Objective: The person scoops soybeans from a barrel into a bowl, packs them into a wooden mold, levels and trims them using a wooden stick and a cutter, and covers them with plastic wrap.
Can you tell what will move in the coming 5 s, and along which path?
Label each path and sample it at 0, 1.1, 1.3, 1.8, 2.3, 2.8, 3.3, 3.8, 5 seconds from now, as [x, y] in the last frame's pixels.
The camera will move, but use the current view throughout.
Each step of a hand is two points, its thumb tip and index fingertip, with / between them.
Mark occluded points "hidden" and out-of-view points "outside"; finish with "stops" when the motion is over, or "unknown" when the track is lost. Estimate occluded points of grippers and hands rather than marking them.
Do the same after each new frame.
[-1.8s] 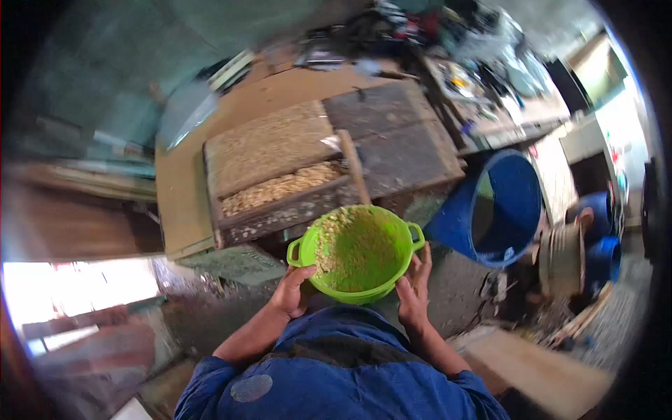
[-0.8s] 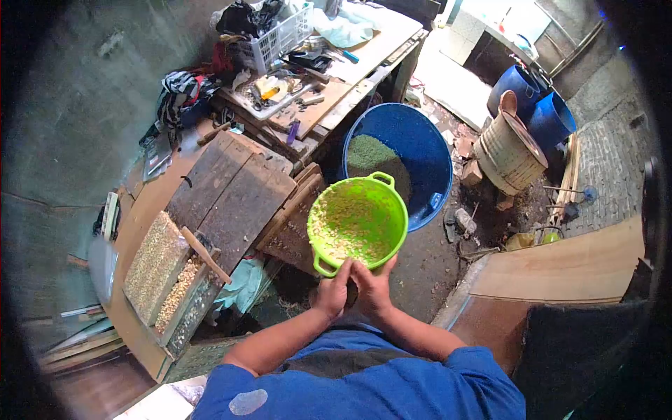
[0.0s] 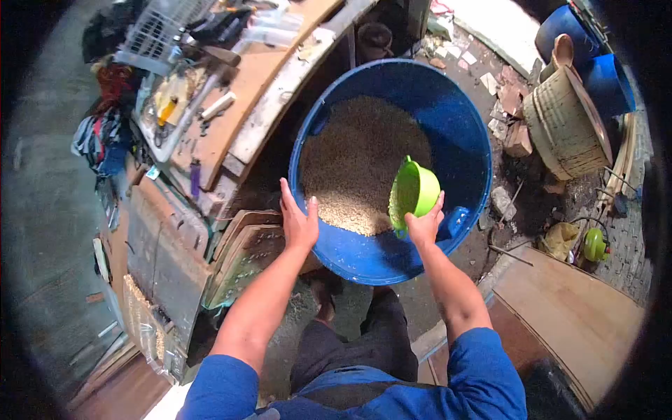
green plastic colander bowl: [414, 195] [345, 136] [355, 159] [334, 192] [350, 170] [333, 195] [379, 222] [305, 331] [192, 415]
left hand: [312, 197]/[282, 179] [307, 199]/[282, 185] [307, 199]/[282, 184] [307, 198]/[283, 183] [305, 199]/[283, 184] [303, 198]/[283, 182] [312, 224]/[277, 203] [306, 376]/[283, 337] outside/[201, 412]
right hand: [409, 215]/[447, 193] [346, 160]/[358, 131] [360, 179]/[374, 148] [343, 209]/[362, 179] [353, 188]/[376, 164] [355, 207]/[363, 178] [397, 256]/[416, 217] [323, 383]/[356, 338] outside/[169, 394]

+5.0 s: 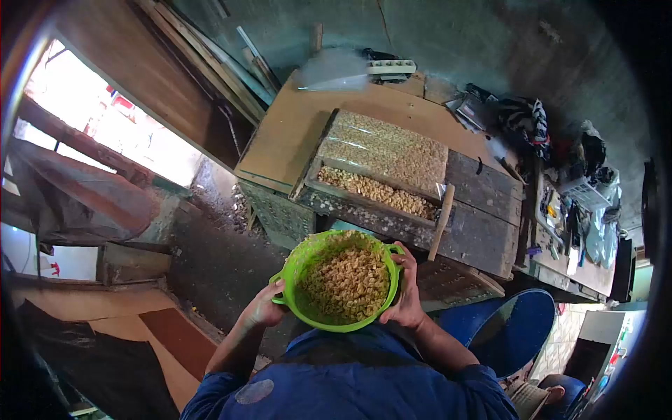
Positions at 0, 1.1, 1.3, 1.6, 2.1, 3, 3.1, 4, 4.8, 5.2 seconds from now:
green plastic colander bowl: [340, 281] [315, 211] [316, 206] [323, 202] [350, 214] [393, 219] [398, 221] [373, 211] [330, 195] [328, 196]
left hand: [282, 280]/[297, 268] [265, 197]/[288, 195] [265, 192]/[290, 188] [274, 182]/[302, 187] [310, 187]/[331, 196] [354, 191]/[373, 202] [359, 192]/[377, 204] [331, 178]/[353, 190] [290, 167]/[316, 178] [290, 168]/[313, 178]
right hand: [375, 325]/[395, 251] [346, 222]/[389, 201] [348, 217]/[388, 196] [362, 210]/[392, 191] [393, 223]/[414, 208] [440, 226]/[450, 214] [445, 230]/[454, 217] [419, 217]/[434, 208] [373, 199]/[395, 190] [365, 200]/[392, 191]

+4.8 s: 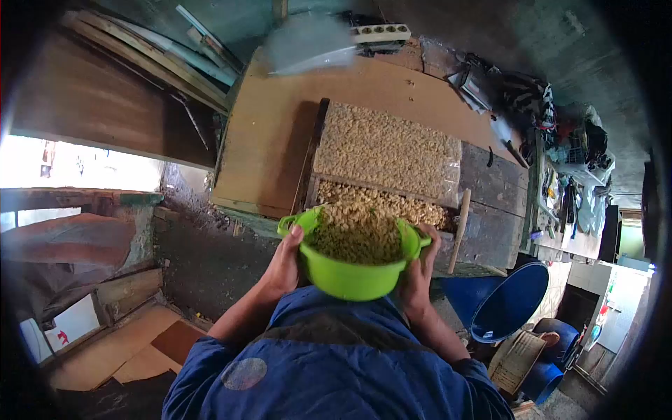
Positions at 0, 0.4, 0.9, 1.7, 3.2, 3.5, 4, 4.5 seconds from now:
green plastic colander bowl: [355, 251] [349, 248] [372, 254] [333, 258] [288, 269] [279, 267] [285, 268] [289, 274]
left hand: [297, 224]/[326, 219] [295, 220]/[320, 215] [317, 227]/[340, 220] [304, 284]/[293, 251] [255, 295]/[245, 251] [246, 295]/[241, 249] [255, 293]/[245, 245] [260, 298]/[247, 251]
right hand: [412, 262]/[424, 227] [399, 257]/[419, 225] [425, 279]/[444, 238] [365, 245]/[360, 223] [350, 166]/[345, 172] [332, 184]/[334, 183] [293, 256]/[292, 245] [292, 300]/[286, 289]

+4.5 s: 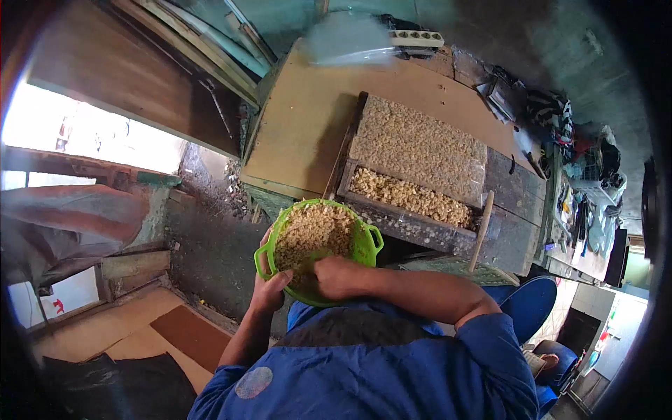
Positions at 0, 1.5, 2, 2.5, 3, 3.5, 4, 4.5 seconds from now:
green plastic colander bowl: [320, 253] [301, 244] [302, 244] [303, 245] [312, 245] stops
left hand: [289, 273]/[277, 227] [268, 265]/[263, 223] [268, 264]/[263, 224] [270, 265]/[264, 225] [282, 265]/[272, 220] stops
right hand: [316, 284]/[309, 273] [372, 177]/[369, 169] [356, 187]/[356, 176] [360, 185]/[361, 175] [326, 271]/[313, 259] [363, 184]/[365, 178] [353, 189]/[353, 177] [367, 190]/[367, 179]

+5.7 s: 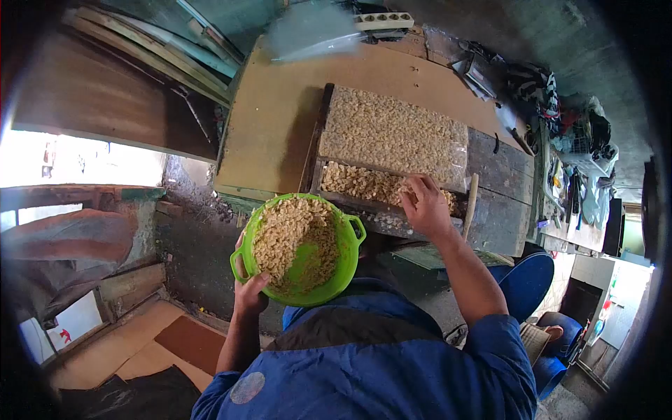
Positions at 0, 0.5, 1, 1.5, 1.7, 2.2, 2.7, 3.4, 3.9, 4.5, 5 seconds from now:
green plastic colander bowl: [299, 250] [306, 251] [312, 251] [309, 253] [305, 254] [285, 249] [273, 241] [311, 257] [367, 267] [378, 267] [378, 268]
left hand: [263, 276]/[247, 233] [271, 277]/[256, 235] [274, 279]/[263, 236] [272, 280]/[260, 238] [268, 281]/[251, 238] [252, 276]/[241, 234] [238, 266]/[229, 223] [282, 286]/[265, 235] [338, 291]/[318, 241] [348, 291]/[329, 244] [348, 295]/[326, 250]
right hand: [401, 196]/[404, 182] [414, 200]/[418, 185] [424, 207]/[427, 193] [438, 201]/[439, 195] [401, 194]/[399, 184] [352, 176]/[342, 160] [342, 188]/[330, 178] [322, 255]/[308, 241] [354, 305]/[340, 299] [437, 195]/[429, 202] [460, 190]/[459, 192]

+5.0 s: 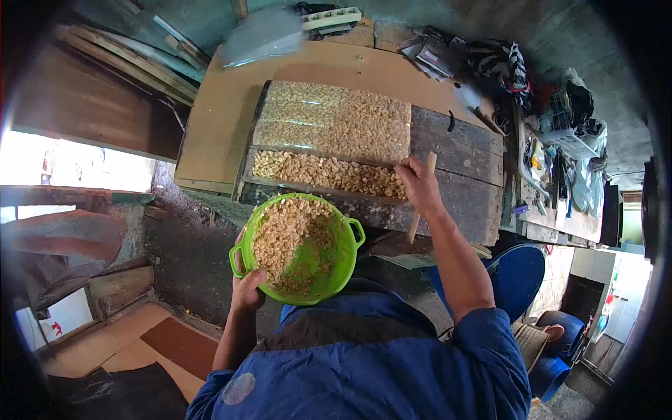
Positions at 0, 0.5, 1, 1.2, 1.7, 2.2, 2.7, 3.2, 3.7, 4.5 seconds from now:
green plastic colander bowl: [298, 249] [301, 250] [313, 253] [315, 252] [310, 249] [301, 250] stops
left hand: [261, 272]/[248, 230] [264, 275]/[253, 232] [283, 277]/[266, 230] [285, 279]/[266, 231] [279, 275]/[260, 231] [269, 278]/[250, 234] [268, 278]/[252, 236] stops
right hand: [398, 167]/[400, 171] [411, 169]/[405, 163] [306, 246]/[301, 230] [287, 261]/[280, 247] [322, 213]/[315, 220] [391, 172]/[387, 169] [391, 186]/[389, 176] [413, 182]/[411, 176] [407, 183]/[404, 176] [429, 179]/[426, 171]

